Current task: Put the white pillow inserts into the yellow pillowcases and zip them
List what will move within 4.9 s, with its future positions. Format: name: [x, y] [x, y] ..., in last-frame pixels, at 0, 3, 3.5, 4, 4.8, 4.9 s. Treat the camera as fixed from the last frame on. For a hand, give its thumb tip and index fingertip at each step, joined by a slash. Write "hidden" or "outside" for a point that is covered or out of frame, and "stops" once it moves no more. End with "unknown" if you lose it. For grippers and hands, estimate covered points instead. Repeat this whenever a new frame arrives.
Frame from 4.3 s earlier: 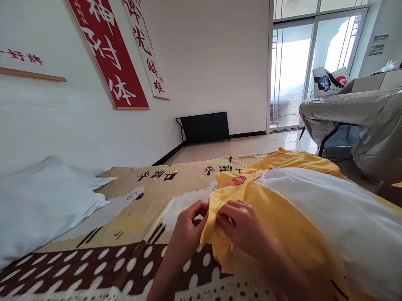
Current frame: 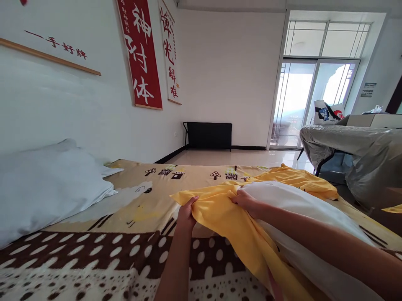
yellow pillowcase with pink print: [236, 222] [221, 237] [223, 235] [227, 201] [232, 165] [239, 147]
white pillow insert: [311, 217] [311, 217] [311, 217] [311, 217] [320, 186] [356, 153]
left hand: [199, 198]/[198, 195] [193, 207]/[191, 207] unknown

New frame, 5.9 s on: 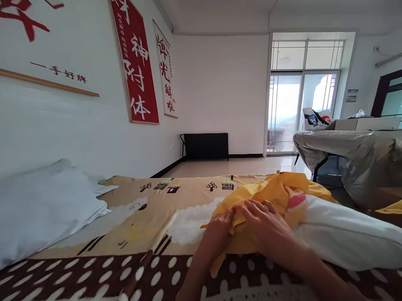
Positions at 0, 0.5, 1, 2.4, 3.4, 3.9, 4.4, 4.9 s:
yellow pillowcase with pink print: [261, 196] [282, 205] [294, 207] [294, 204] [299, 207] [300, 204] [304, 206] [299, 205]
left hand: [229, 229]/[236, 211] [222, 233]/[224, 214] [244, 224]/[246, 212] [238, 217]/[243, 222] [249, 228]/[249, 224] [241, 225]/[249, 219] [240, 220]/[246, 228] [239, 222]/[241, 230]
right hand: [254, 225]/[240, 207] [248, 206]/[247, 212] [258, 196]/[268, 211] [256, 221]/[254, 225] [267, 213]/[256, 211] [270, 213]/[262, 209] [272, 206]/[261, 204] [273, 208]/[262, 204]

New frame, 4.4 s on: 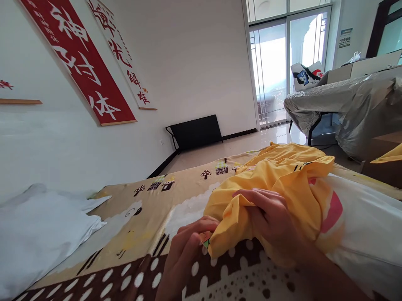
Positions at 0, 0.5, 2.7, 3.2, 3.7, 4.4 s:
yellow pillowcase with pink print: [289, 194] [284, 192] [286, 198] [284, 198] [283, 201] [274, 204]
left hand: [207, 233]/[222, 234] [214, 226]/[219, 233] unknown
right hand: [249, 202]/[234, 204] [249, 206]/[233, 205] [231, 232]/[230, 234] [231, 227]/[224, 229] [227, 230]/[221, 232] [238, 245]/[230, 251]

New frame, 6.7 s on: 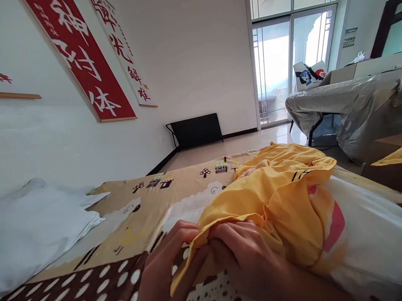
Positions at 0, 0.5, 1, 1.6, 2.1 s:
yellow pillowcase with pink print: [273, 209] [275, 209] [263, 207] [228, 230] [189, 235]
white pillow insert: [367, 236] [367, 236] [367, 236] [367, 236] [357, 214]
left hand: [207, 241]/[205, 245] [205, 245]/[191, 260] unknown
right hand: [215, 243]/[213, 254] [221, 231]/[212, 233] [217, 234]/[219, 246] [281, 250]/[268, 244] [310, 229]/[299, 205]

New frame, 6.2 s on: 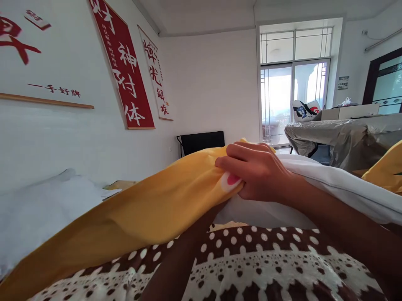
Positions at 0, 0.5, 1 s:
yellow pillowcase with pink print: [157, 201] [186, 183] [202, 181]
white pillow insert: [308, 191] [274, 230] [275, 216]
right hand: [233, 170]/[225, 176] [241, 189]/[245, 182] [256, 179]/[254, 179]

